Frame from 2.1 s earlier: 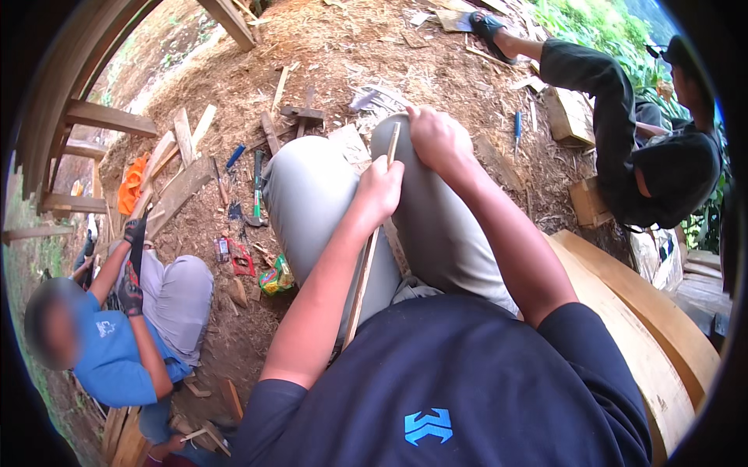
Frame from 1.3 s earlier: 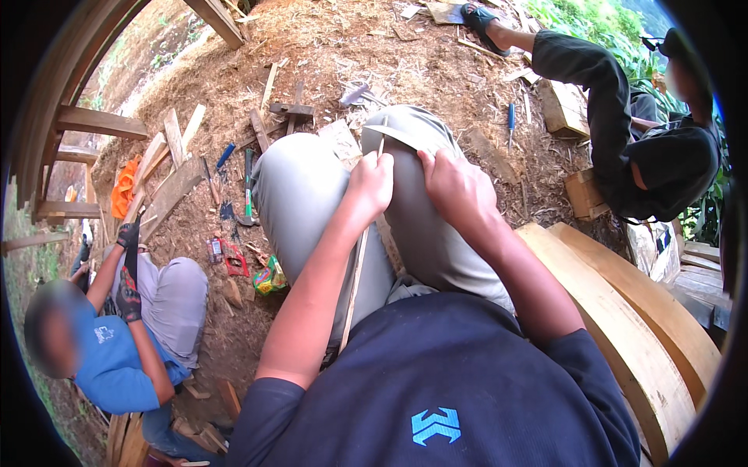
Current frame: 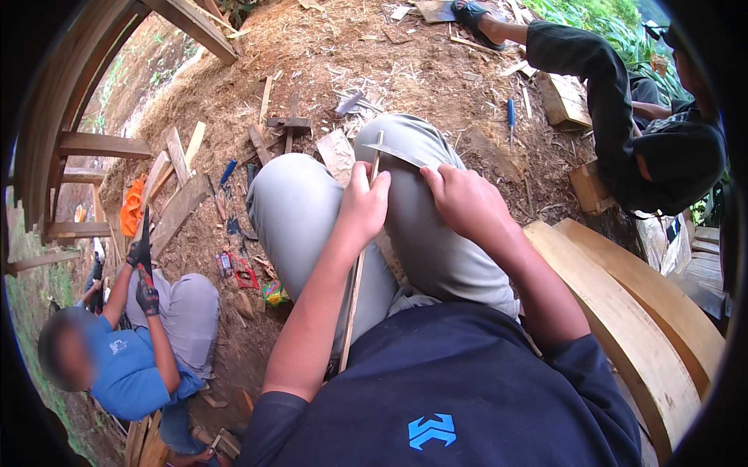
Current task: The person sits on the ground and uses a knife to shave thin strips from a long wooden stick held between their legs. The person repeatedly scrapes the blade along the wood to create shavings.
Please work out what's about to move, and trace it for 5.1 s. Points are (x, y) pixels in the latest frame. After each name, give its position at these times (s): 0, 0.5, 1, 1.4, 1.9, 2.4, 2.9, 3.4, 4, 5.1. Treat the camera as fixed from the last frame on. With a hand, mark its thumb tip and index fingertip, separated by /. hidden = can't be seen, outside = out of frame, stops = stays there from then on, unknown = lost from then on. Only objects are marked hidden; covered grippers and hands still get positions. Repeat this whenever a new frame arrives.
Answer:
knife with a steel blade: (415, 162) (411, 162) (383, 150) (377, 115) (417, 154) (418, 166) (405, 159) (388, 119) (407, 162) (400, 102)
left hand: (383, 171)/(377, 177) (374, 161)/(378, 175) (360, 156)/(362, 167) (369, 165)/(369, 177) (376, 161)/(380, 179) (384, 165)/(390, 193) (378, 161)/(378, 180) (376, 161)/(373, 174) (381, 162)/(381, 186) (379, 159)/(381, 184)
right hand: (428, 170)/(446, 190) (427, 172)/(447, 192) (388, 159)/(413, 175) (381, 124)/(402, 138) (426, 161)/(445, 178) (434, 175)/(453, 193) (415, 172)/(437, 189) (392, 129)/(413, 144) (420, 172)/(440, 189) (401, 112)/(418, 127)

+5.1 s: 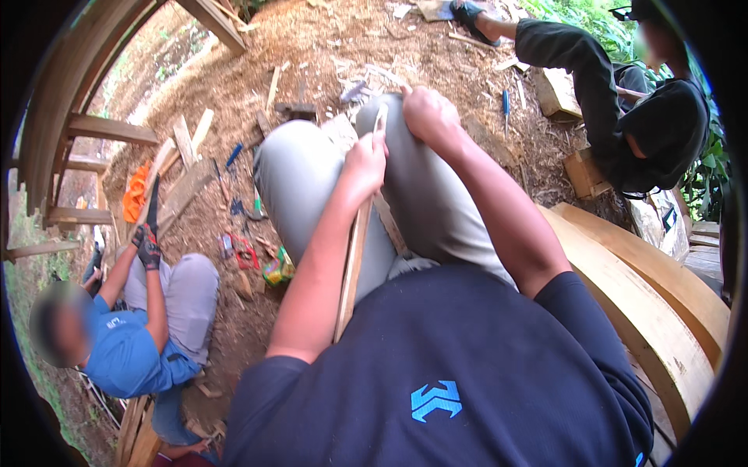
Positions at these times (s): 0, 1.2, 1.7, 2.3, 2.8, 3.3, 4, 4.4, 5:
long thin wooden stick: (360, 224) (362, 237) (364, 229) (367, 236) (363, 237) (364, 230) (365, 231) (369, 229) (369, 236)
knife with a steel blade: (400, 83) (411, 130) (396, 121) (410, 105) (416, 135) (393, 118) (402, 75) (410, 107) (409, 130)
left hand: (381, 130)/(382, 155) (382, 130)/(385, 157) (374, 124)/(382, 146) (394, 139)/(392, 164) (390, 142)/(386, 160) (381, 137)/(376, 152) (386, 141)/(380, 159) stops
right hand: (401, 91)/(416, 106) (423, 139)/(443, 153) (407, 128)/(428, 141) (419, 114)/(433, 127) (428, 143)/(447, 157) (406, 127)/(424, 139) (405, 81)/(419, 99) (420, 115)/(436, 129) (423, 137)/(443, 151)

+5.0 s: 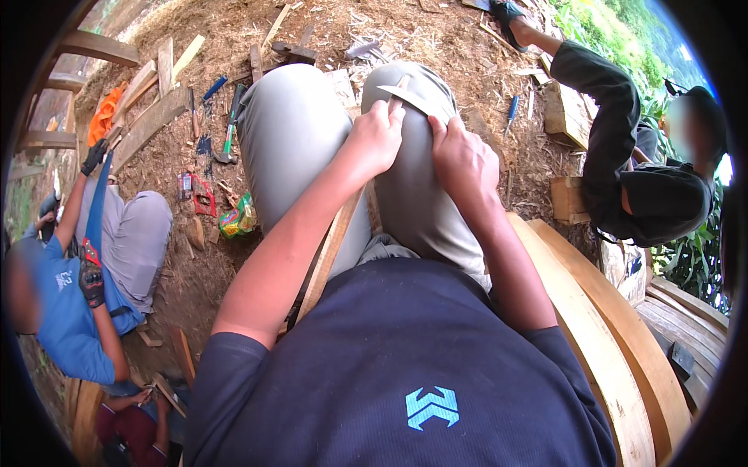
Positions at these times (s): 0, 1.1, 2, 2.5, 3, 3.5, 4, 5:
long thin wooden stick: (348, 208) (348, 210) (348, 208) (347, 208) (349, 197) (339, 187) (347, 194) (352, 194)
knife with a steel blade: (423, 106) (432, 110) (432, 94) (430, 105) (406, 82) (401, 65) (420, 63) (411, 90)
left hand: (400, 107)/(385, 118) (404, 114)/(392, 128) (408, 108)/(395, 131) (400, 101)/(394, 131) (385, 91)/(381, 116) (378, 89)/(367, 112) (387, 98)/(389, 132) (390, 96)/(388, 124)
right hand: (437, 119)/(451, 139) (444, 122)/(458, 142) (442, 103)/(452, 123) (441, 117)/(454, 138) (417, 93)/(435, 115) (403, 78)/(420, 100) (429, 77)/(436, 95) (419, 102)/(437, 123)

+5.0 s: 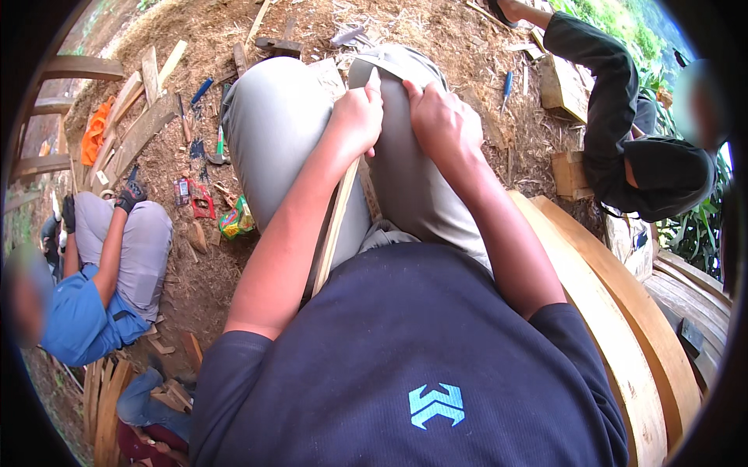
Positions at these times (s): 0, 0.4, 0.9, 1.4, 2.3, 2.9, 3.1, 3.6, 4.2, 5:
long thin wooden stick: (347, 184) (345, 189) (346, 186) (344, 187) (342, 187) (339, 183) (339, 188) (344, 192) (347, 200) (350, 197)
knife with a steel blade: (399, 74) (407, 41) (424, 65) (422, 88) (393, 66) (402, 23) (401, 27) (421, 60) (424, 87) (395, 68)
left hand: (377, 81)/(378, 110) (388, 86)/(385, 118) (386, 88)/(382, 113) (380, 81)/(379, 109) (363, 71)/(365, 92) (363, 82)/(369, 110) (370, 81)/(370, 105) (392, 90)/(379, 105) (391, 88)/(379, 107) (379, 82)/(371, 100)
right hand: (408, 85)/(428, 106) (411, 50)/(425, 74) (433, 77)/(441, 97) (435, 102)/(450, 119) (402, 76)/(424, 95) (407, 30)/(421, 52) (413, 37)/(422, 53) (432, 73)/(441, 85) (437, 103)/(449, 112) (405, 77)/(427, 97)

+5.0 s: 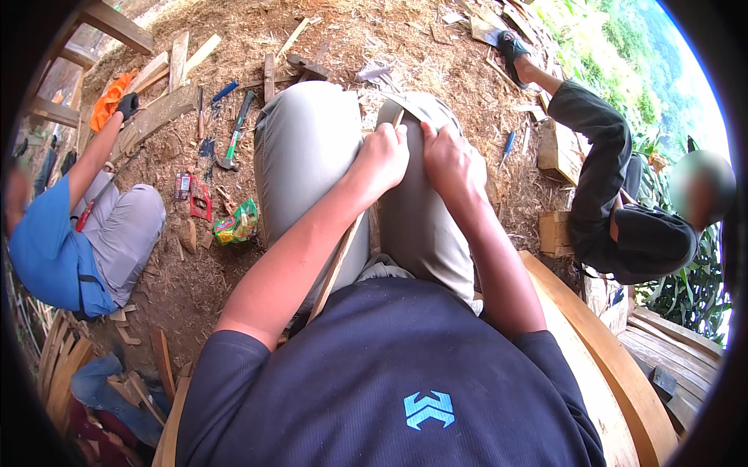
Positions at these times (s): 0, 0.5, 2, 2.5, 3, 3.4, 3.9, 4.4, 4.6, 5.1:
long thin wooden stick: (354, 226) (352, 203) (360, 228) (360, 230) (360, 229) (362, 230) (357, 218) (350, 224) (352, 229) (358, 228)
knife with a steel blade: (418, 114) (404, 100) (448, 142) (443, 142) (443, 143) (435, 132) (412, 107) (429, 82) (436, 85) (451, 119)
left hand: (402, 125)/(390, 140) (396, 112)/(385, 128) (414, 142)/(406, 156) (414, 144)/(404, 155) (413, 145)/(399, 153) (409, 138)/(394, 143) (396, 123)/(381, 129) (400, 141)/(386, 149) (401, 143)/(389, 150) (410, 146)/(395, 153)
right hand: (427, 125)/(441, 146) (411, 108)/(426, 124) (460, 153)/(466, 164) (457, 156)/(468, 172) (455, 155)/(465, 178) (446, 144)/(459, 165) (422, 122)/(437, 141) (431, 83)/(437, 105) (444, 100)/(447, 114) (455, 131)/(462, 147)

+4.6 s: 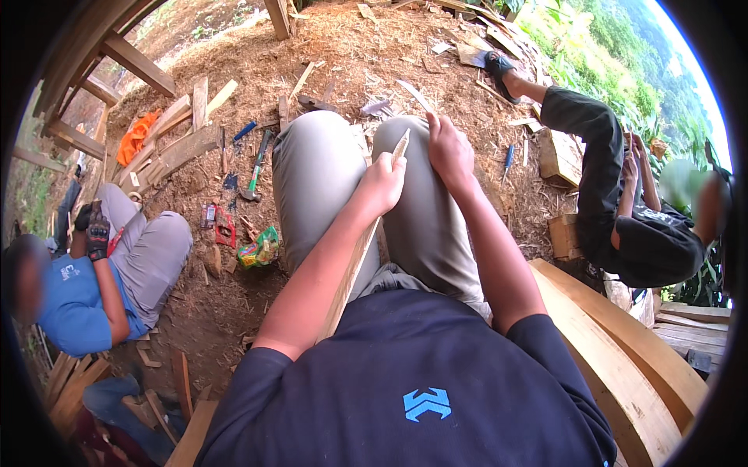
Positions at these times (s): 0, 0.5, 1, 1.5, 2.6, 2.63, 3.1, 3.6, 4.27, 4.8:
knife with a steel blade: (424, 104) (442, 132) (431, 91) (424, 88) (444, 144) (444, 146) (439, 146) (428, 137) (440, 123) (438, 144)
left hand: (400, 157)/(391, 167) (407, 159)/(397, 169) (410, 159)/(407, 171) (415, 156)/(407, 171) (409, 157)/(402, 170) (410, 157)/(403, 170) (412, 159)/(405, 172) (408, 152)/(399, 164) (413, 158)/(402, 170) (410, 158)/(400, 172)
right hand: (432, 115)/(439, 130) (446, 141)/(457, 157) (408, 104)/(430, 113) (413, 103)/(430, 108) (452, 148)/(465, 169) (453, 151)/(467, 172) (450, 154)/(465, 172) (437, 145)/(451, 161) (447, 130)/(452, 151) (448, 150)/(459, 169)

